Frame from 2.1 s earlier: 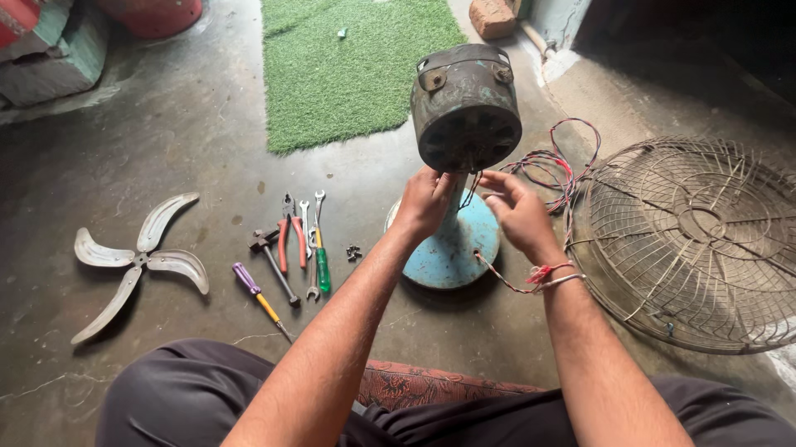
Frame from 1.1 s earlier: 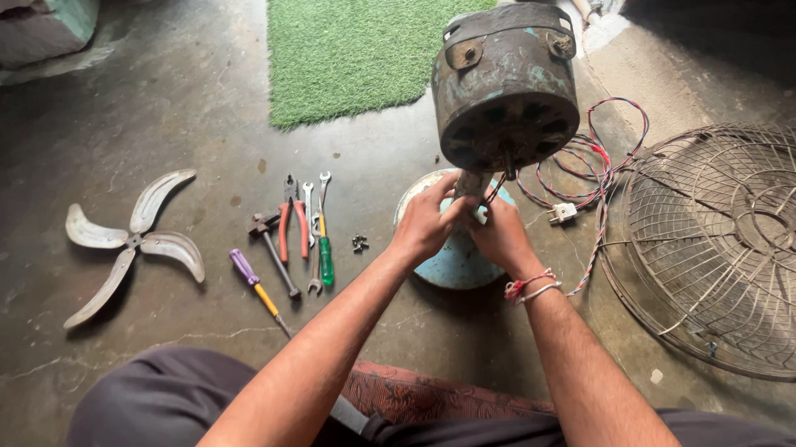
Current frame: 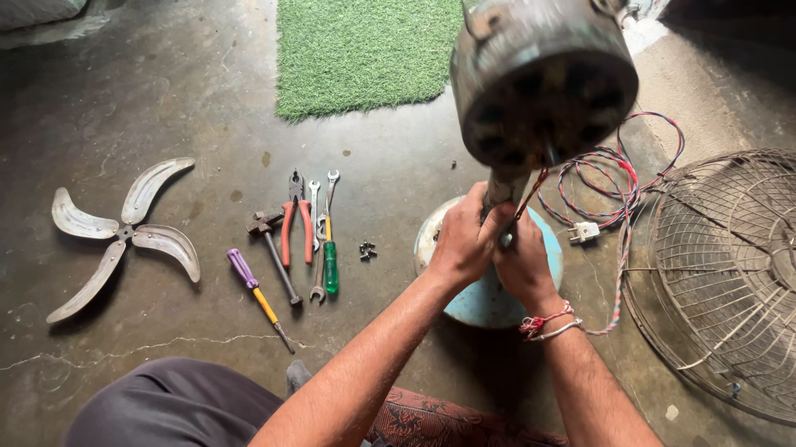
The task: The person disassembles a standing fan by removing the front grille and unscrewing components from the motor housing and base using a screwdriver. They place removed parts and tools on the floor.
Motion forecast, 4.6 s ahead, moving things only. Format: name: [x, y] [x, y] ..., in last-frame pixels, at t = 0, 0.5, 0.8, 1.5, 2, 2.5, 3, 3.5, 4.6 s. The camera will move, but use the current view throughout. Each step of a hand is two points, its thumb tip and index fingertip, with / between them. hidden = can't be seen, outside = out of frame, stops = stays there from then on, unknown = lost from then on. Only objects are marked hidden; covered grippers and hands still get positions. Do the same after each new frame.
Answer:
blue fan body with motor and base: [507, 184] [482, 177] [459, 179] [448, 178] [453, 186] [471, 191] [486, 187] [488, 206] [493, 191]
left hand: [511, 202]/[498, 197] [486, 167]/[486, 173] [466, 136]/[469, 143] [427, 123]/[439, 135] [431, 129]/[440, 141] [460, 151]/[449, 153] [490, 185]/[466, 161] [480, 193]/[466, 190] [447, 234]/[435, 185]
right hand: [488, 228]/[496, 206] [477, 220]/[487, 204] [447, 220]/[461, 206] [464, 231]/[478, 212] [466, 226]/[482, 211] [476, 223]/[491, 219] [487, 219]/[508, 222] [516, 169]/[513, 160] [529, 227]/[577, 184]

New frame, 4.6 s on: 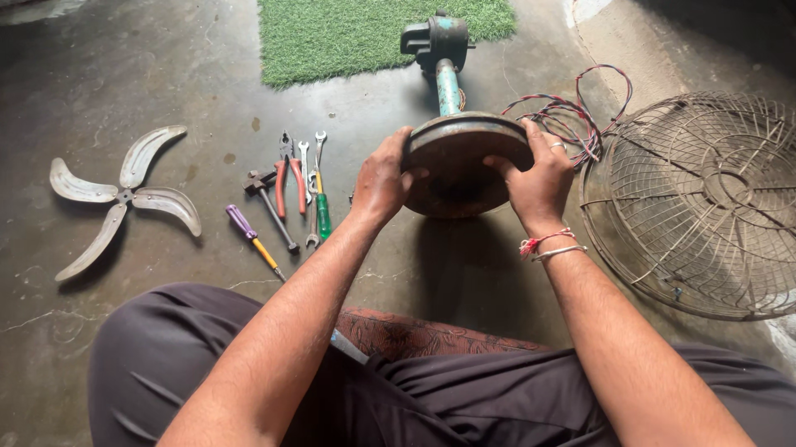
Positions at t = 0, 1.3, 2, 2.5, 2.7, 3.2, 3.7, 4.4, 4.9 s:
blue fan body with motor and base: [455, 127] [431, 137] [431, 137] [431, 137] [431, 137] [431, 137] [447, 130] [457, 128] [462, 126]
green-handled screwdriver: [322, 206] [322, 206] [332, 209] [338, 212] [351, 203] [403, 243] [509, 203] stops
left hand: [421, 172]/[408, 128] [349, 207]/[340, 192] [346, 217]/[320, 201] [332, 216]/[323, 207] [341, 221]/[330, 220] [389, 271]/[384, 267] [434, 178]/[434, 112] [448, 177]/[458, 111] [461, 154]/[488, 104]
right hand: [488, 161]/[524, 120] [397, 256]/[400, 230] [367, 218]/[354, 201] [372, 215]/[362, 195] [371, 225]/[363, 205] [390, 245]/[390, 238] [511, 200]/[499, 192] [520, 198]/[505, 184] [516, 195]/[500, 189]

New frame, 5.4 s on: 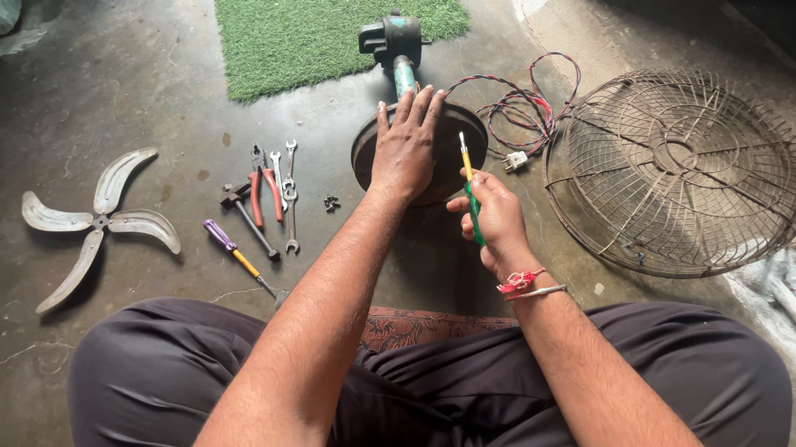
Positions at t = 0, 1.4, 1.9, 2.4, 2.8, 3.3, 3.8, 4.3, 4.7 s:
green-handled screwdriver: [471, 189] [476, 177] stops
right hand: [476, 179]/[462, 173] [477, 178]/[469, 170] [480, 174]/[477, 183] [474, 180]/[483, 176] stops

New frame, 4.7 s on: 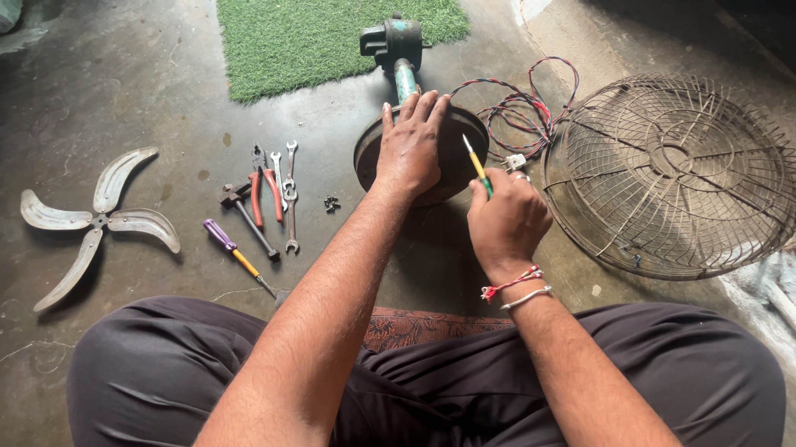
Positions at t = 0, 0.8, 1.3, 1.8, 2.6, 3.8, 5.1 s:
left hand: [423, 151]/[442, 94] [422, 152]/[442, 94] [422, 153]/[441, 95] [422, 154]/[442, 95] [441, 130]/[432, 99] [455, 129]/[450, 134] [451, 131]/[439, 135]

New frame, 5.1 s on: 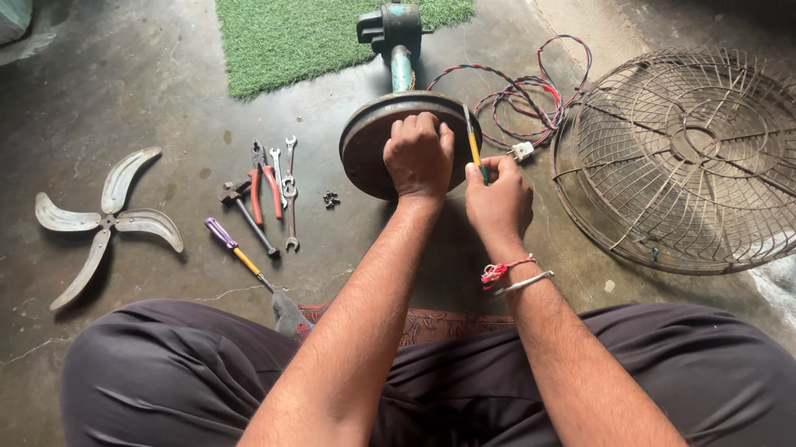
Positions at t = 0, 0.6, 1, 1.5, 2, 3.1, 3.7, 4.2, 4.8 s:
green-handled screwdriver: [476, 155] [465, 168] [464, 174] [464, 176] stops
left hand: [445, 125]/[432, 129] [435, 129]/[422, 120] [423, 122]/[417, 100] [417, 106]/[422, 103] [417, 119]/[420, 100] [416, 121]/[416, 101] [416, 122]/[414, 102] [415, 123]/[414, 103] [419, 127]/[413, 96]
right hand: [471, 167]/[485, 170] [465, 176]/[470, 179] [463, 179]/[468, 179] [462, 180]/[468, 178] [461, 181]/[469, 178] [459, 182]/[475, 177] [460, 184]/[483, 180] [458, 182]/[480, 179] [459, 181]/[478, 187]

